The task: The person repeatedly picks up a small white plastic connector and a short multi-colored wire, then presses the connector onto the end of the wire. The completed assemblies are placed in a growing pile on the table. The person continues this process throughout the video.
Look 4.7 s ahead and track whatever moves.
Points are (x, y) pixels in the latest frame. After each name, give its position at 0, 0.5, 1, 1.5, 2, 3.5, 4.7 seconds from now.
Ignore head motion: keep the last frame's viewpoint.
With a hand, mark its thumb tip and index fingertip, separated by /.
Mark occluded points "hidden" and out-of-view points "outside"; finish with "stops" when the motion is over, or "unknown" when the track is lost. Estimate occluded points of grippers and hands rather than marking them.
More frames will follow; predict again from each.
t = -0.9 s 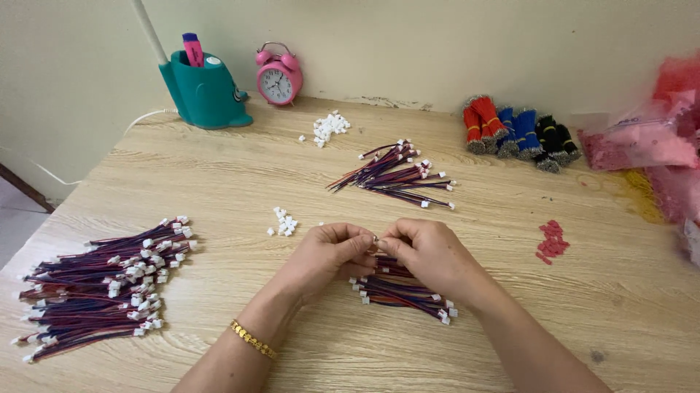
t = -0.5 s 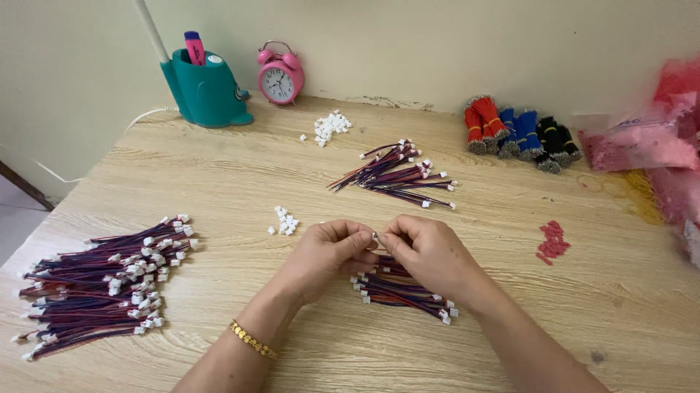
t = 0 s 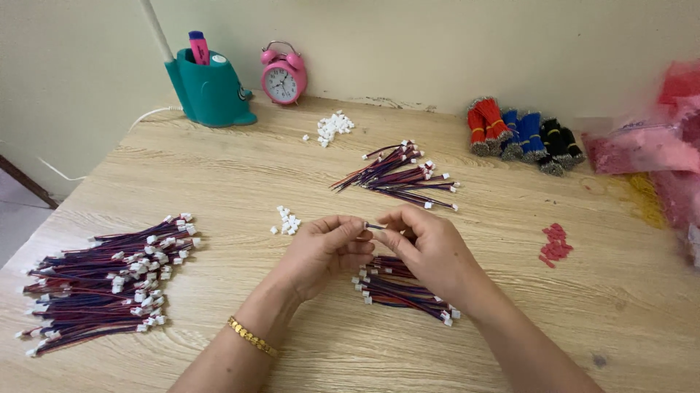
left hand: (361, 223)/(365, 227) (361, 222)/(358, 224) (363, 228)/(360, 221) (363, 226)/(362, 219) (364, 227)/(362, 219) (373, 247)/(376, 240) (380, 239)/(385, 240)
right hand: (382, 230)/(375, 222) (368, 242)/(368, 245) (378, 234)/(378, 236) (382, 232)/(384, 237) (382, 231)/(383, 236) (439, 212)/(446, 199) (390, 239)/(384, 210)

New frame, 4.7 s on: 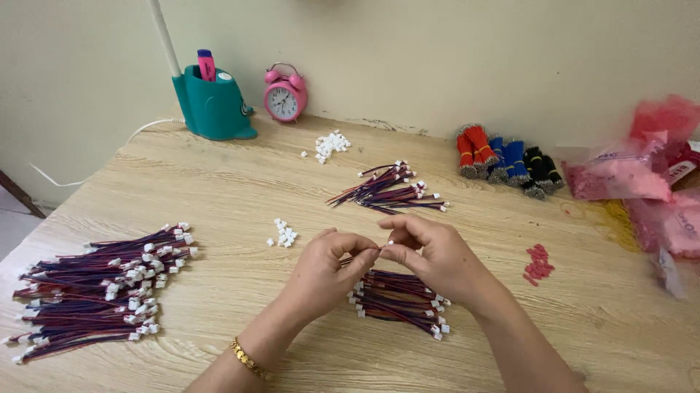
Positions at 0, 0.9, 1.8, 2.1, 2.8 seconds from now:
short multi-colored wire with white plug: (374, 251) (372, 255) (373, 237) (374, 236) (376, 242)
left hand: (376, 252)/(380, 253) (361, 257)/(367, 258) (357, 234)/(362, 239) (363, 236)/(364, 237) (365, 242)/(365, 246)
right hand: (385, 252)/(380, 224) (378, 253)/(381, 260) (390, 238)/(388, 249) (390, 238)/(387, 247) (384, 243)/(391, 259)

